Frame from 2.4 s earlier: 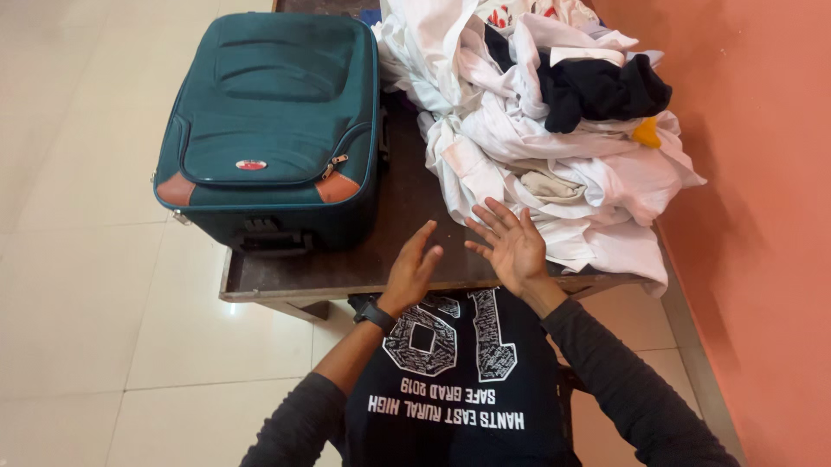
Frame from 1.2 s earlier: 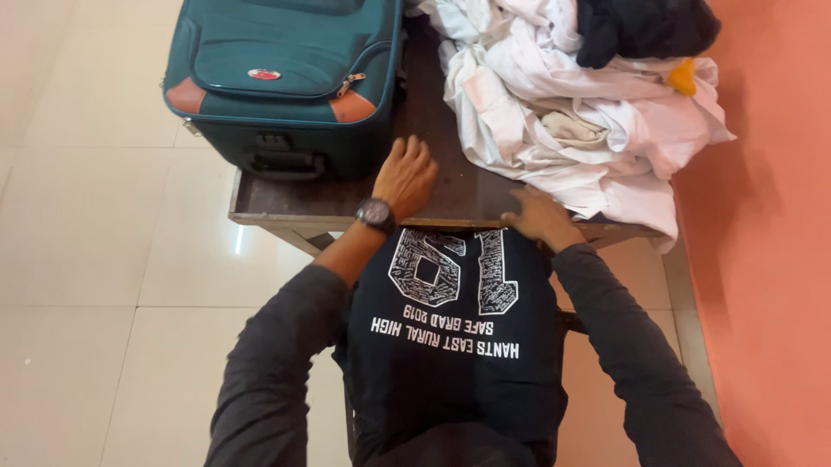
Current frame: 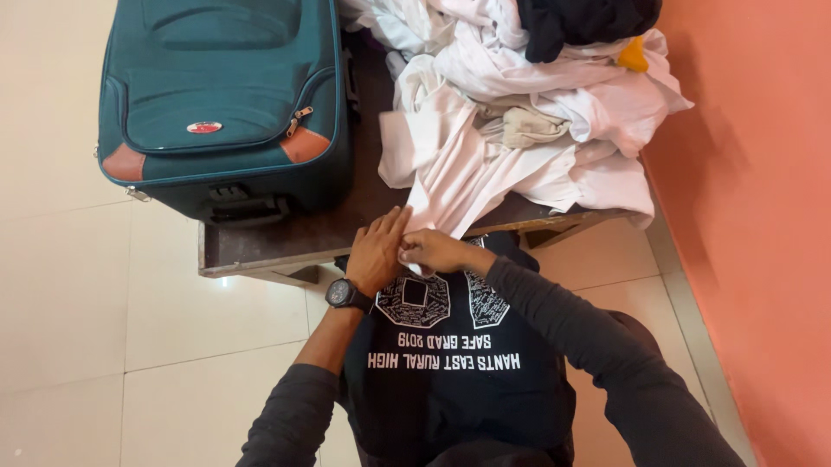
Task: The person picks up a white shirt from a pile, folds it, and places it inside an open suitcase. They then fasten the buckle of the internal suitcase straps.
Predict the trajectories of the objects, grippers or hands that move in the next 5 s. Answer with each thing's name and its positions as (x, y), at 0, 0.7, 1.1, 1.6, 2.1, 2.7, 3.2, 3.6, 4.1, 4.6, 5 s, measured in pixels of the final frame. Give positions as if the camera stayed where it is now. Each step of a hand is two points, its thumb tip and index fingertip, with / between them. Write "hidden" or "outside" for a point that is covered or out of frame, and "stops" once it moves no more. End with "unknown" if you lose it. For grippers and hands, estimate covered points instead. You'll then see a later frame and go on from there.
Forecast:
white shirt: (454, 175) (442, 175) (430, 209) (427, 210) (408, 223) (492, 192) (498, 183) stops
teal suitcase: (227, 91) (227, 91) (227, 91) (227, 91) (227, 91) (227, 91) (242, 111) (218, 113) (217, 107) stops
left hand: (401, 249)/(406, 213) (411, 237)/(406, 225) (398, 238)/(397, 214) (372, 224)/(364, 209) (325, 228)/(324, 211) (437, 242)/(434, 208) (168, 194)/(166, 193) (235, 190)/(238, 197) (295, 181)/(293, 189) (277, 201)/(253, 183) (280, 182)/(254, 166)
right hand: (402, 257)/(406, 262) (462, 199)/(465, 185) (398, 294)/(393, 294) (481, 209)/(487, 205) (495, 177)/(487, 175) (488, 206)/(504, 186) (359, 165)/(363, 104) (314, 180)/(315, 128) (312, 158)/(337, 142) (301, 179)/(314, 186) (343, 160)/(357, 164)

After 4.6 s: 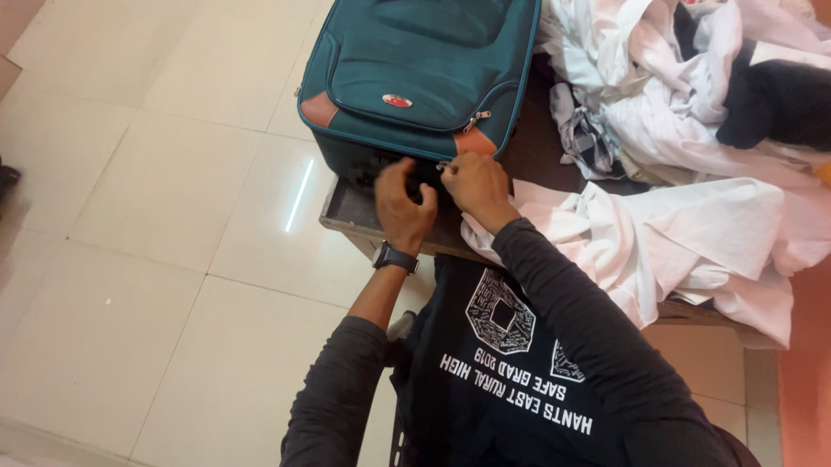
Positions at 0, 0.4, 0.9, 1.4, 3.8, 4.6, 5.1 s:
teal suitcase: (418, 78) (419, 79) (416, 60) (424, 43) (436, 30) (441, 16) (440, 52)
left hand: (423, 182)/(410, 158) (429, 166)/(414, 143) (427, 160)/(413, 149) (438, 158)/(414, 142) (463, 157)/(448, 149) (448, 110)/(445, 83) outside
right hand: (448, 168)/(454, 179) (494, 165)/(503, 173) (526, 97)/(544, 106) (554, 8)/(566, 17) unknown

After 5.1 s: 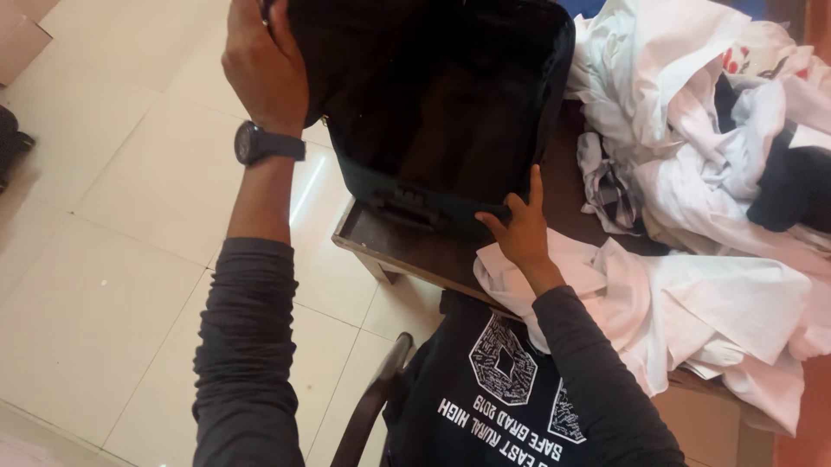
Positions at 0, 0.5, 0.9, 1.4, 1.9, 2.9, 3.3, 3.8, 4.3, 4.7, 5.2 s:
teal suitcase: (441, 110) (428, 107) (426, 104) (421, 103) (424, 104) (422, 121) (420, 118) (421, 111) (426, 121) stops
black suitcase straps with buckle: hidden hidden hidden hidden hidden (414, 127) (413, 166) (398, 200) (425, 156) (431, 171) (422, 178)
left hand: outside (143, 14)/(137, 8) (140, 94)/(131, 87) (262, 164)/(266, 161) (277, 164)/(276, 175) (413, 108)/(413, 111) (421, 145)/(428, 157) (404, 198)/(410, 192) (427, 144)/(435, 119) (436, 168)/(437, 148) (427, 187)/(417, 176)
right hand: (480, 215)/(505, 214) (466, 217)/(492, 213) (467, 215)/(495, 211) (466, 209)/(495, 207) (466, 207)/(494, 208) (461, 216)/(491, 215) (462, 217)/(491, 215) (460, 220)/(487, 210) (459, 100)/(470, 96) (458, 90)/(445, 60) (439, 75)/(438, 71)

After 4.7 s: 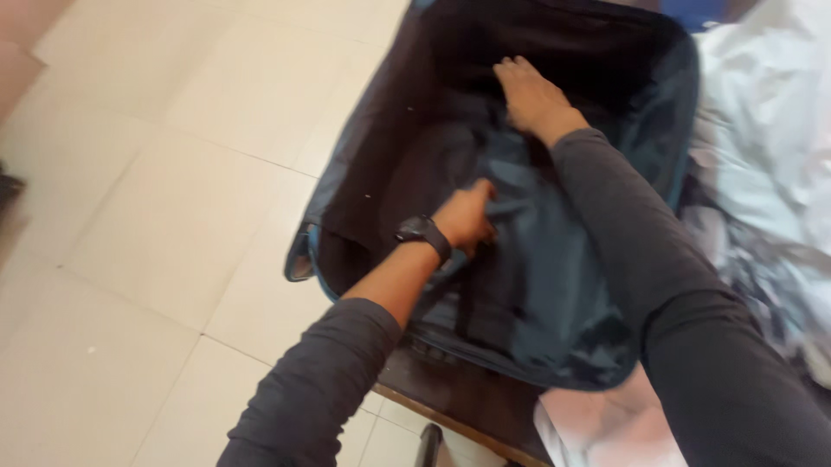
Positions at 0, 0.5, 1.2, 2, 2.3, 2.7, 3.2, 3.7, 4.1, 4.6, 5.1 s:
black suitcase straps with buckle: (480, 233) (476, 236) (491, 205) (490, 193) (493, 202) (495, 214) (490, 202) (484, 198) (486, 194) (495, 202) (487, 204)
left hand: (488, 231)/(490, 200) (476, 258)/(459, 236) (480, 210)/(470, 210) (475, 186)/(473, 193) (483, 182)/(481, 194) (484, 184)/(476, 196) (478, 162)/(476, 177) (474, 171)/(475, 177) (471, 172)/(473, 168) (463, 182)/(471, 185) (448, 193)/(437, 178)
right hand: (515, 107)/(498, 63) (491, 89)/(489, 82) (516, 111)/(499, 94) (506, 132)/(491, 117) (488, 147)/(484, 136) (492, 158)/(496, 161) (491, 160)/(481, 158) (495, 167)/(476, 165) (499, 161)/(485, 153) (482, 155)/(485, 165) (507, 165)/(503, 164)

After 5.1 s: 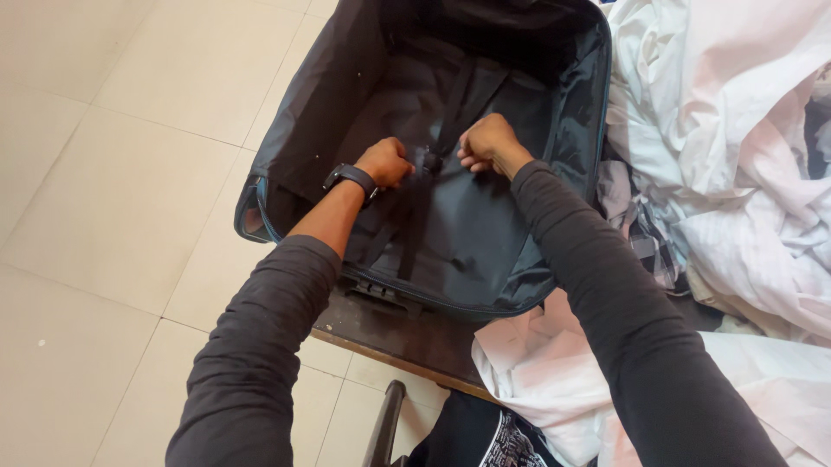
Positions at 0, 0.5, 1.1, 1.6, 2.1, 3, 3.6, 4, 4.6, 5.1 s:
white shirt: (565, 376) (565, 376) (565, 376) (565, 376) (565, 376) (666, 353) (675, 401) (685, 427) (638, 426) (629, 448)
left hand: (411, 169)/(402, 157) (418, 178)/(419, 163) (437, 156)/(434, 156) (425, 171)/(429, 171) (414, 174)/(410, 177) (512, 359)/(518, 347) (506, 388)/(514, 384) outside/(562, 450) (550, 352)/(552, 341) (586, 342)/(586, 342)
right hand: (464, 143)/(460, 142) (453, 137)/(453, 122) (449, 133)/(453, 120) (445, 147)/(445, 154) (471, 158)/(473, 156) (597, 382)/(630, 362) (678, 419)/(716, 377) (606, 446)/(629, 391) (591, 441)/(594, 418) (639, 459)/(642, 449)

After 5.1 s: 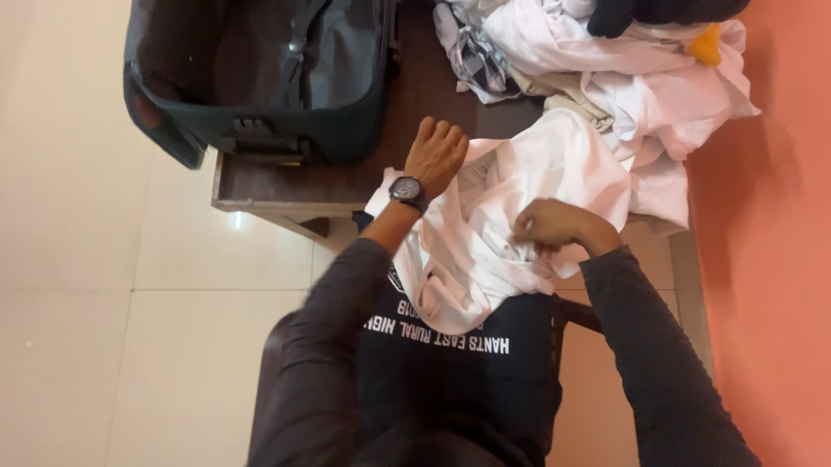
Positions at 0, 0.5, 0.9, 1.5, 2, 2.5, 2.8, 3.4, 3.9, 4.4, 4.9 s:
white shirt: (506, 221) (499, 241) (502, 219) (501, 229) (499, 225) (492, 247) (491, 240) (512, 216) (500, 231) (493, 238) (503, 224)
left hand: (454, 152)/(454, 152) (459, 205)/(458, 205) (446, 201)/(451, 198) (436, 191)/(450, 181) (448, 210)/(457, 178) (454, 200)/(453, 196) (442, 197)/(443, 193) (432, 187)/(446, 164) (413, 177)/(418, 167) (420, 187)/(430, 163) (411, 179)/(414, 176)
right hand: (521, 232)/(528, 230) (510, 199)/(503, 186) (581, 146)/(571, 138) (549, 163)/(555, 171) (540, 165)/(545, 169) (478, 230)/(480, 213) (510, 217)/(513, 208) (587, 125)/(595, 124) (554, 181)/(562, 163) (513, 207)/(518, 177) (556, 171)/(584, 163)

